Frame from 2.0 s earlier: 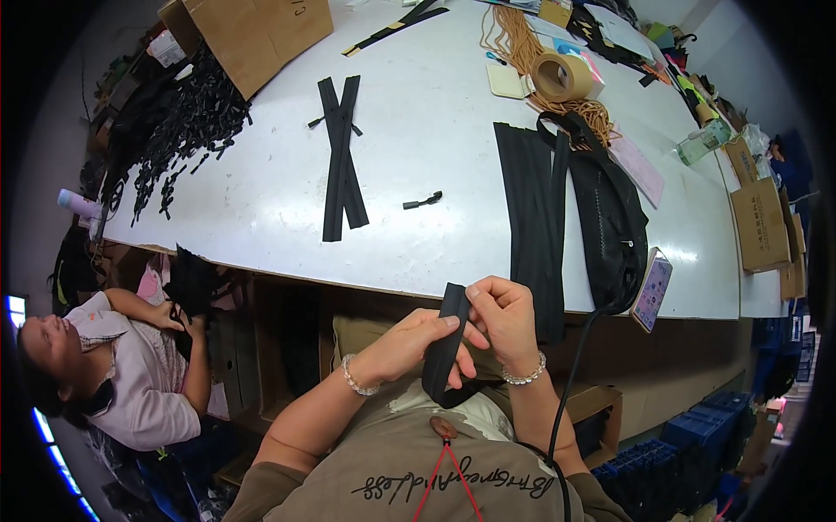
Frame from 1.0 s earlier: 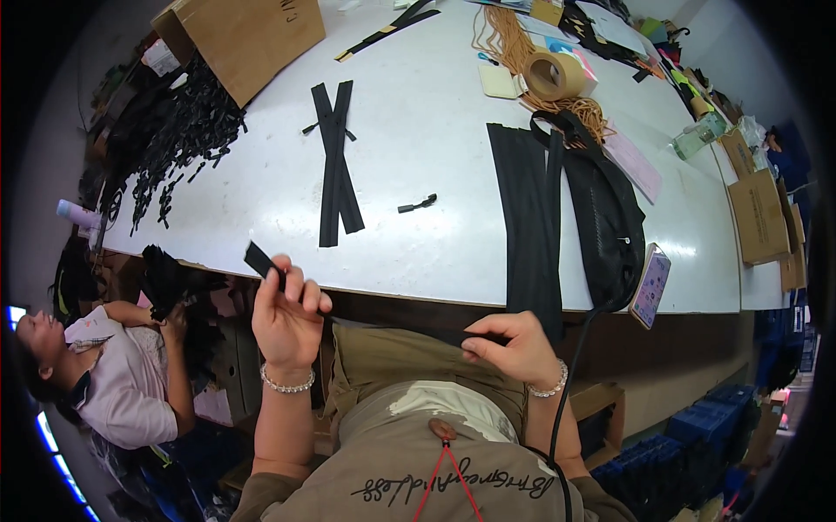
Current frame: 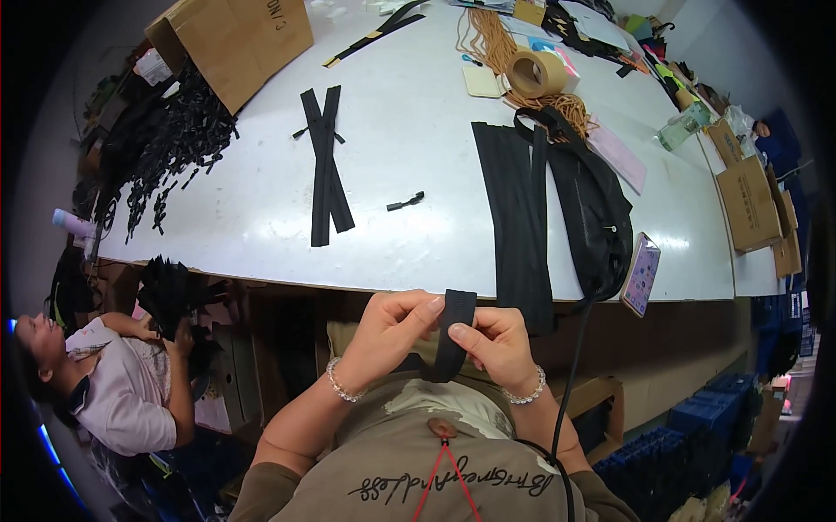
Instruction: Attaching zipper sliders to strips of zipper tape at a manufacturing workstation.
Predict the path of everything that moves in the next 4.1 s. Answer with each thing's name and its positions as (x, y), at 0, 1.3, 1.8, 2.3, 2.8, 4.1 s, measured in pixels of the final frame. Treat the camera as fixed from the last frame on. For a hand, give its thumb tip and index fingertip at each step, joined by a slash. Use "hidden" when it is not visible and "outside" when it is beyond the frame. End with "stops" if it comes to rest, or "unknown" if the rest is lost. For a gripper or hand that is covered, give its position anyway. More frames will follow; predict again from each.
black zipper tape strip: (448, 352) (435, 320) (443, 324) (453, 330) (465, 332) (475, 321)
black zipper slider with pull tab: (406, 202) (406, 202) (419, 197) (439, 242) (454, 285) (455, 303)
left hand: (440, 308)/(451, 313) (405, 278)/(424, 287) (415, 217)/(415, 204) (437, 234)/(445, 222) (443, 277)/(453, 273) (439, 297)/(452, 292)
right hand: (456, 323)/(452, 337) (487, 292)/(465, 301) (453, 295)/(460, 291) (472, 291)/(471, 282) (481, 298)/(479, 292) (482, 305)/(481, 304)

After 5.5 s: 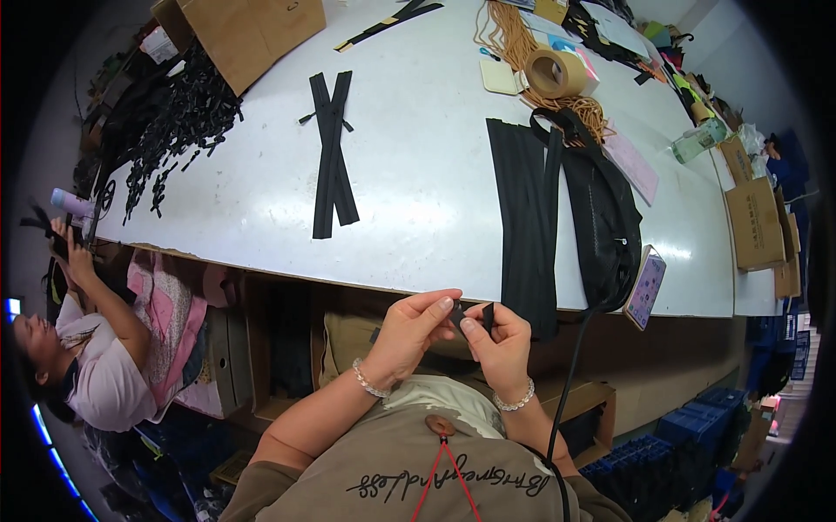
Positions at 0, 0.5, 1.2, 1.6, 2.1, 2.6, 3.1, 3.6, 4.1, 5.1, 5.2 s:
black zipper tape strip: (473, 333) (473, 332) (469, 335) (469, 344) (467, 347) (464, 353) stops
left hand: (448, 303)/(460, 296) (450, 310)/(458, 303) (445, 305)/(459, 299) (444, 310)/(458, 301) (450, 318)/(459, 310) (447, 317)/(458, 310) (445, 317)/(456, 312) (449, 319)/(461, 313) (449, 319)/(461, 313) (453, 325)/(463, 319) (454, 325)/(465, 320)
right hand: (468, 320)/(467, 317) (469, 321)/(468, 319) (457, 328)/(457, 327) (464, 323)/(462, 326) (464, 326)/(461, 332) (469, 329)/(463, 337) (471, 334)/(465, 345) (470, 330)/(464, 346) unknown

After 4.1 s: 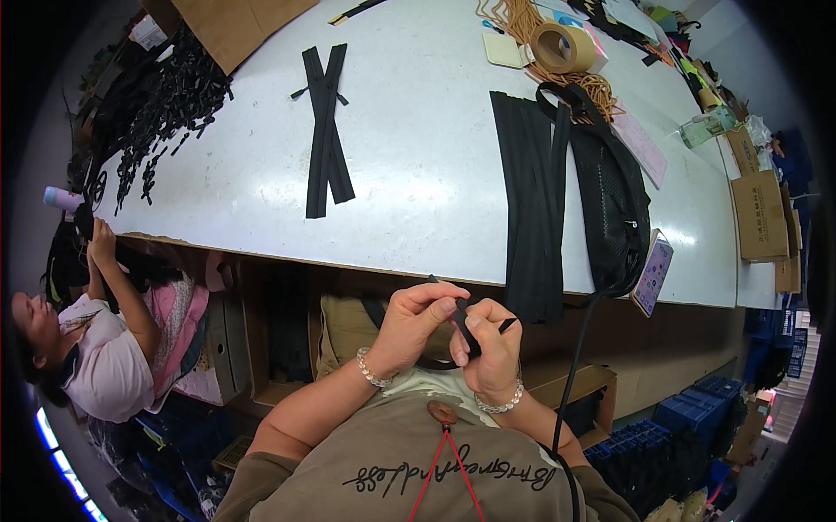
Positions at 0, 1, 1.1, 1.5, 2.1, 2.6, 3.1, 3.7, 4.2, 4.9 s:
black zipper tape strip: (469, 342) (468, 343) (468, 342) (450, 332) (437, 325) (448, 324) stops
black zipper slider with pull tab: (458, 303) (461, 305) (461, 304) (458, 295) (448, 285) (455, 292) (451, 291) (450, 303) (448, 307) (448, 310)
left hand: (451, 303)/(464, 296) (456, 308)/(467, 303) (457, 308)/(468, 303) (458, 303)/(475, 288) (441, 295)/(443, 285) (448, 301)/(453, 290) (439, 292)/(453, 282) (441, 299)/(454, 298) (443, 301)/(456, 302) (440, 304)/(452, 305)

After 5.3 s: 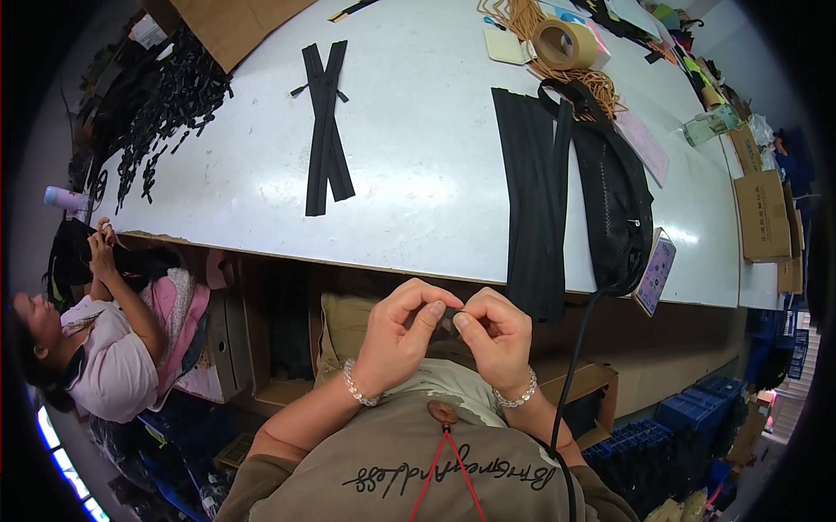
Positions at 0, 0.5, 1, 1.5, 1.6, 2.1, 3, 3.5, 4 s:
black zipper tape strip: (444, 328) (445, 323) (446, 329) (449, 298) (449, 298) (459, 311) (442, 344) stops
black zipper slider with pull tab: (451, 312) (449, 311) (460, 302) (461, 310) (464, 312) (461, 329) (448, 319) (450, 311) (445, 310)
left hand: (442, 307)/(452, 308) (439, 318)/(448, 303) (437, 336)/(441, 322) outside outside (447, 338)/(450, 327) (441, 327)/(450, 307) stops
right hand: (458, 319)/(466, 327) (457, 324)/(461, 322) (461, 332)/(461, 324) (476, 316)/(478, 312) (477, 319)/(482, 315) (472, 337)/(472, 329) (460, 325)/(460, 328) (457, 316)/(461, 331) (459, 313)/(459, 330)

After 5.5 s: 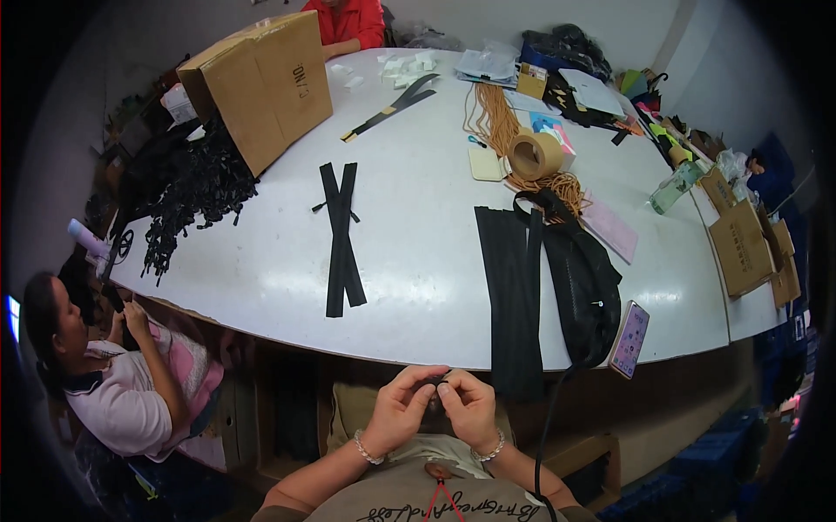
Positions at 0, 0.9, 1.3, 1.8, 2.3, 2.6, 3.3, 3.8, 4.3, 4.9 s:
black zipper tape strip: (434, 408) (431, 409) (424, 411) (422, 414) (420, 417) (418, 417) (416, 414) (419, 416) (431, 411) (433, 412)
black zipper slider with pull tab: (436, 380) (434, 375) (425, 372) (428, 376) (428, 383) (427, 386) (428, 386) (430, 391) (434, 398) (436, 399)
left hand: (435, 391)/(443, 372) (429, 381)/(441, 365) (420, 376)/(434, 361) (421, 381)/(437, 370) (424, 387)/(438, 376) (421, 388)/(435, 378) (420, 387)/(433, 376) (425, 394)/(438, 384) (425, 409)/(424, 398) (429, 412)/(426, 405)
right hand: (442, 389)/(444, 396) (440, 384)/(438, 393) (444, 384)/(438, 399) (436, 391)/(433, 401) (434, 397)/(433, 406) (435, 397)/(434, 405) (434, 395)/(435, 404) (438, 396)/(438, 404) (442, 409)/(443, 402) (445, 408)/(446, 404)

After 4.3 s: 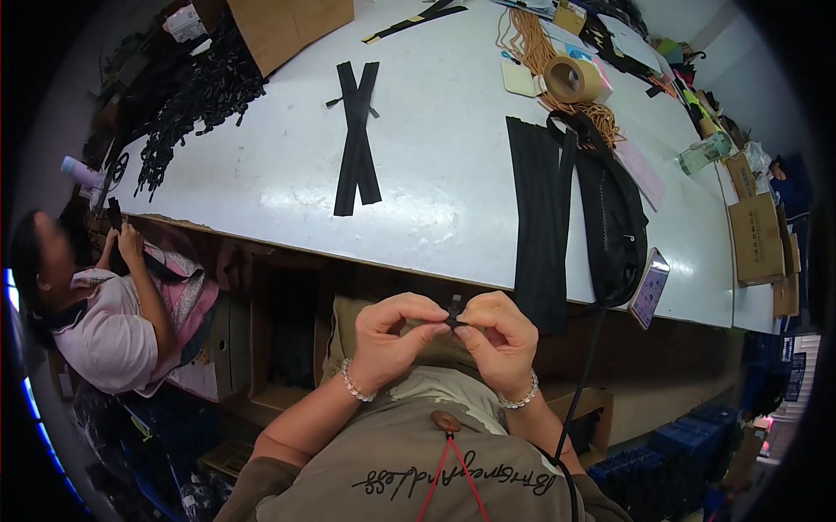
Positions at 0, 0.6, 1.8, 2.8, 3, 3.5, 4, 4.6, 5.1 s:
black zipper slider with pull tab: (453, 313) (453, 316) (452, 296) (467, 301) (468, 301) (462, 311) (459, 311) (458, 322) (463, 316)
left hand: (440, 327)/(441, 313) (444, 331)/(442, 323) (445, 293)/(448, 293) (450, 320)/(452, 315) (450, 319)/(452, 316) (450, 320)/(449, 312) (454, 323)/(455, 304) (451, 335)/(450, 321) (454, 336)/(449, 324)
right hand: (461, 328)/(464, 319) (463, 328)/(464, 322) (462, 296)/(463, 296) (468, 320)/(473, 313) (468, 322)/(474, 315) (470, 323)/(474, 315) (465, 321)/(467, 317) (463, 339)/(469, 330) (465, 335)/(470, 328)

